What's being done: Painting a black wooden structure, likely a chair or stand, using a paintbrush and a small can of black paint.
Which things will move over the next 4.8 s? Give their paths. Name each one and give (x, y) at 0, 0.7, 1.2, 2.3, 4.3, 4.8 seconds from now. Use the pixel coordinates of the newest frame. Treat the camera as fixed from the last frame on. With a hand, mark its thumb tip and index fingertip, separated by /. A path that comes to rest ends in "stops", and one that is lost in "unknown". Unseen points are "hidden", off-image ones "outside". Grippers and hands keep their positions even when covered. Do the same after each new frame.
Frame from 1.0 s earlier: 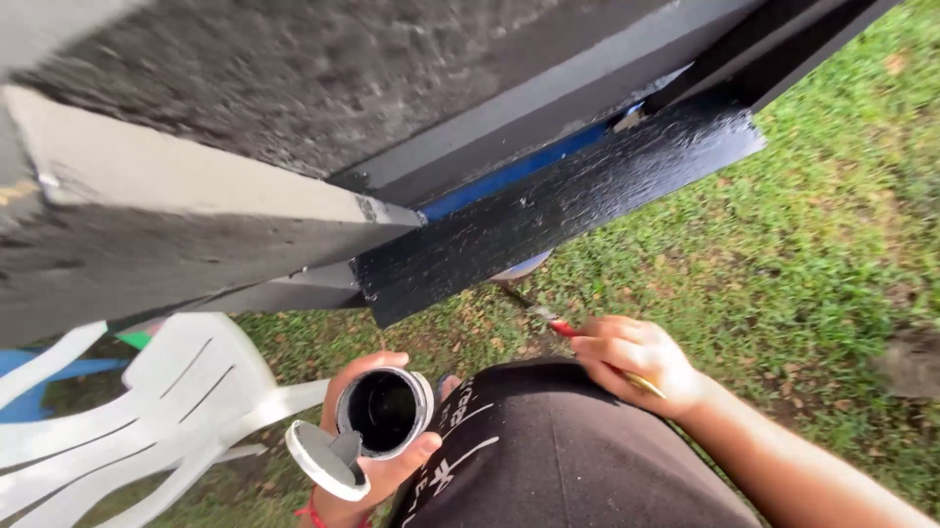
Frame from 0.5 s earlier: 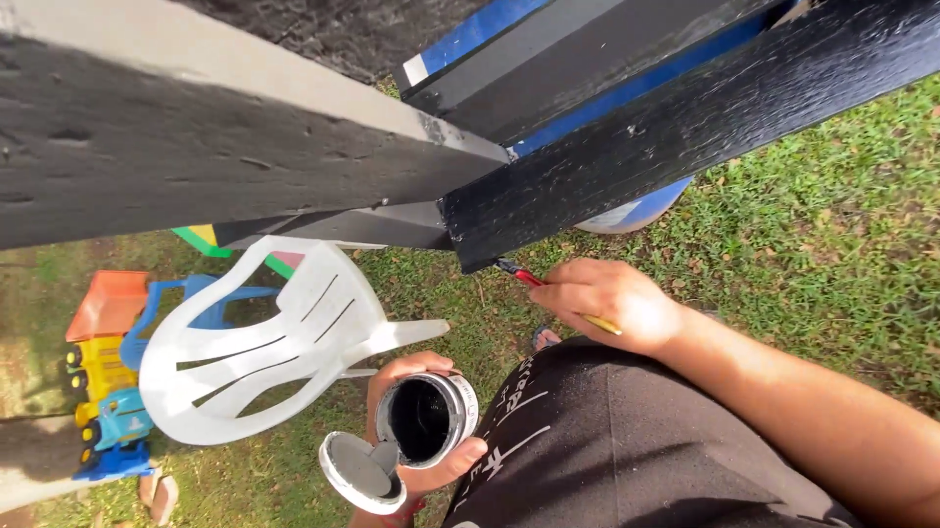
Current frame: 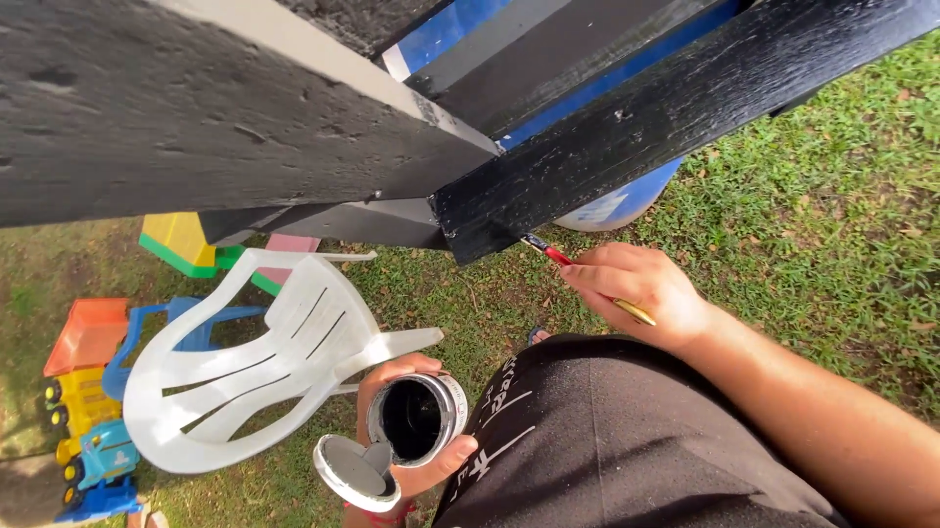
red-handled paintbrush: (566, 263) (602, 248) (811, 151) outside outside outside
small can of black paint with attached lid: (414, 418) (457, 393) (486, 369) (768, 357) hidden hidden
left hand: (467, 441)/(414, 371) (505, 420)/(455, 343) (545, 402)/(489, 324) (855, 395)/(737, 296) unknown
right hand: (579, 292)/(562, 274) (609, 278)/(590, 263) (808, 182)/(803, 170) outside outside outside

